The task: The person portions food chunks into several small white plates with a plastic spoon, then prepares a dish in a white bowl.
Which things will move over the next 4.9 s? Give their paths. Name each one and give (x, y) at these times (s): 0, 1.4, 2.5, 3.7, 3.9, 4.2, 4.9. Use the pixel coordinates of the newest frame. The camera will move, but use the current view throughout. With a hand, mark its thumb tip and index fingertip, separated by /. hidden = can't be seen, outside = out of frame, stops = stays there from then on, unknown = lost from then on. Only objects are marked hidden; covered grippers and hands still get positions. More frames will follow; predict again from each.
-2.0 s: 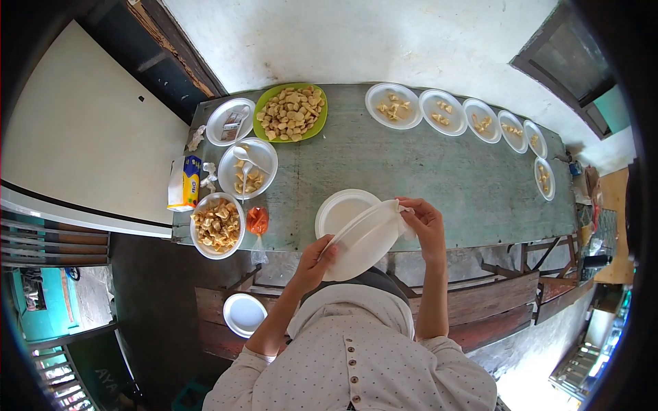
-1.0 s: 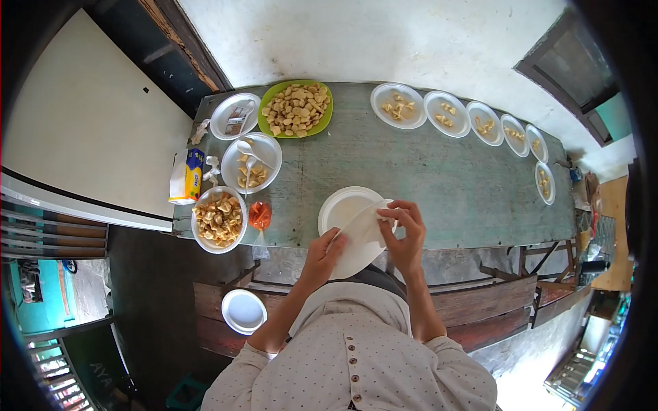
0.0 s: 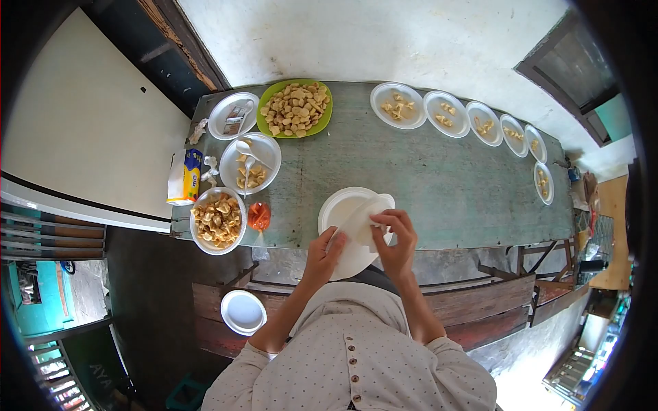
white disposable plate: (357, 237) (355, 227) (358, 227) (366, 223) (366, 219) (365, 220) (370, 206)
crumpled white tissue: (368, 228) (387, 224) (417, 207) (405, 224) (392, 232) (391, 225) (398, 251)
left hand: (343, 235)/(347, 239) (316, 222)/(325, 216) (314, 228)/(325, 227) (339, 235)/(335, 240) (343, 235)/(338, 241) (344, 232)/(338, 238) (318, 209)/(323, 200)
right hand: (377, 227)/(376, 217) (392, 221)/(391, 212) (418, 207)/(421, 199) (407, 219)/(406, 212) (395, 225)/(394, 217) (392, 225)/(392, 216) (399, 237)/(399, 230)

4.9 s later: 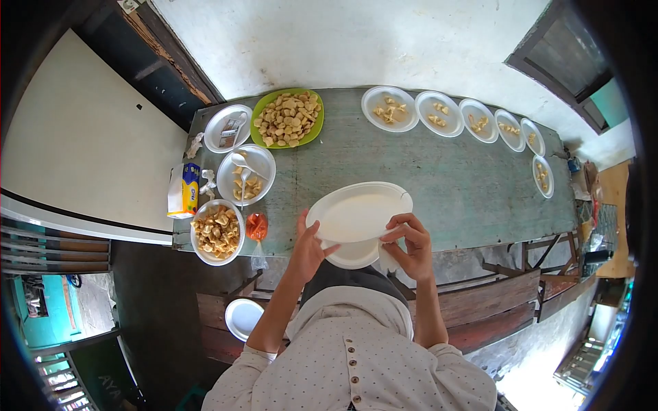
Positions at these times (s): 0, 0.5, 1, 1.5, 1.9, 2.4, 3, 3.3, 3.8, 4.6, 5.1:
white disposable plate: (359, 213) (350, 207) (352, 208) (379, 230) (387, 240) (377, 247) (360, 259) (362, 257) (353, 243) (366, 236) (367, 245)
crumpled white tissue: (388, 257) (396, 251) (397, 219) (410, 220) (414, 220) (360, 254) (377, 232) (361, 242) (344, 280) (336, 269) (336, 271)
left hand: (308, 219)/(314, 209) (322, 231)/(327, 220) (328, 235)/(315, 218) (362, 262)/(341, 232) (367, 271)/(350, 240) (353, 269)/(341, 243) (336, 269)/(328, 248) (335, 266)/(329, 247) (312, 255)/(316, 244) (315, 247)/(334, 236) (319, 251)/(339, 241)
right hand: (388, 243)/(387, 236) (392, 244)/(392, 237) (404, 225)/(404, 219) (405, 216)/(405, 209) (409, 214)/(410, 207) (353, 253)/(351, 243) (372, 231)/(372, 225) (353, 238)/(352, 232) (351, 285)/(346, 284) (340, 271)/(334, 262) (343, 274)/(336, 268)

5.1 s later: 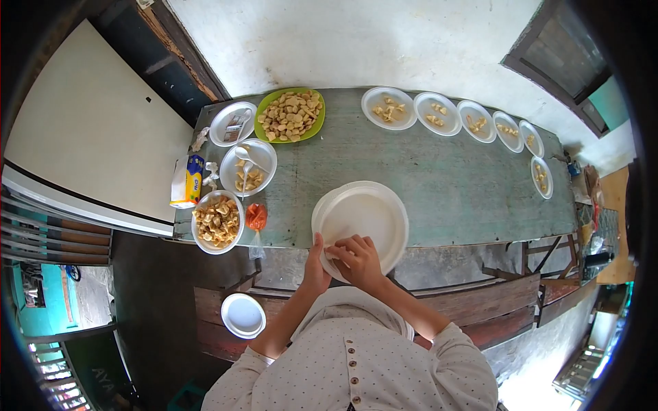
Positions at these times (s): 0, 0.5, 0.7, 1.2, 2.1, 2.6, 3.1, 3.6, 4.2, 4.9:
white disposable plate: (362, 231) (357, 228) (363, 231) (361, 228) (371, 235) (370, 232) (363, 226) (355, 219) (272, 205) (275, 196)
stack of white disposable plates: (320, 208) (320, 208) (320, 208) (320, 208) (320, 208) (320, 208) (320, 208) (320, 208) (320, 208) (348, 219)
crumpled white tissue: (330, 254) (327, 252) (326, 237) (344, 217) (359, 213) (344, 226) (390, 197) (405, 198) (382, 238) (339, 152)
left hand: (314, 234)/(335, 227) (311, 229)/(330, 222) (314, 231)/(330, 224) (332, 242)/(332, 230) (328, 233)/(338, 229) (330, 232)/(337, 225) (326, 231)/(338, 223) (313, 225)/(316, 215) (241, 220)/(239, 214) (245, 205)/(242, 205)
right hand: (337, 258)/(330, 250) (332, 256)/(328, 249) (328, 240)/(326, 233) (340, 221)/(339, 211) (351, 213)/(353, 205) (341, 227)/(343, 219) (390, 193)/(391, 187) (403, 189)/(401, 182) (382, 234)/(379, 230) (386, 222)/(390, 218)

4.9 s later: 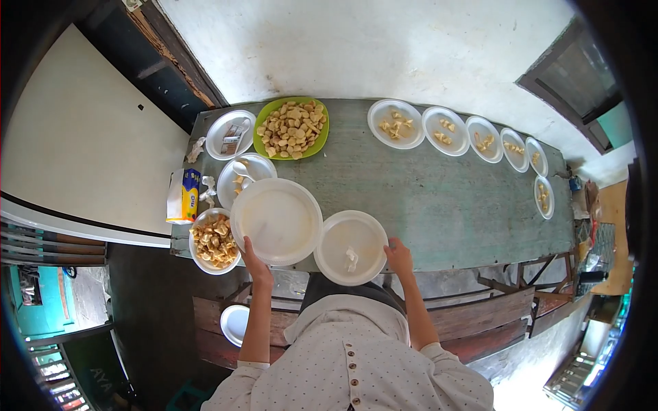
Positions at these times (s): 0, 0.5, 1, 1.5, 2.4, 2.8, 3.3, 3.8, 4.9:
white disposable plate: (277, 221) (295, 226) (312, 223) stops
stack of white disposable plates: (352, 248) (358, 178) (351, 163) stops
crumpled white tissue: (352, 259) (352, 259) (352, 259) (352, 259) (352, 259) (352, 259) (352, 171) (352, 168) (336, 170)
small plastic bag of red sauce: (255, 240) (255, 240) (255, 240) (254, 240) (286, 242) (284, 251) (236, 236) (236, 224) (238, 239)
left hand: (246, 236)/(242, 231) (266, 227)/(263, 223) (287, 242)/(270, 234) (263, 249)/(247, 247) (275, 254)/(273, 246) (274, 260)/(273, 251) (232, 242)/(231, 240) (230, 227)/(230, 228) (233, 245)/(231, 242)
right hand: (388, 247)/(392, 241) (384, 197)/(384, 199) (364, 211)/(367, 205) (344, 219)/(349, 222) (302, 225)/(277, 225) (311, 230)/(277, 231) (335, 168)/(347, 167) (343, 168)/(348, 168) (331, 169)/(341, 172)

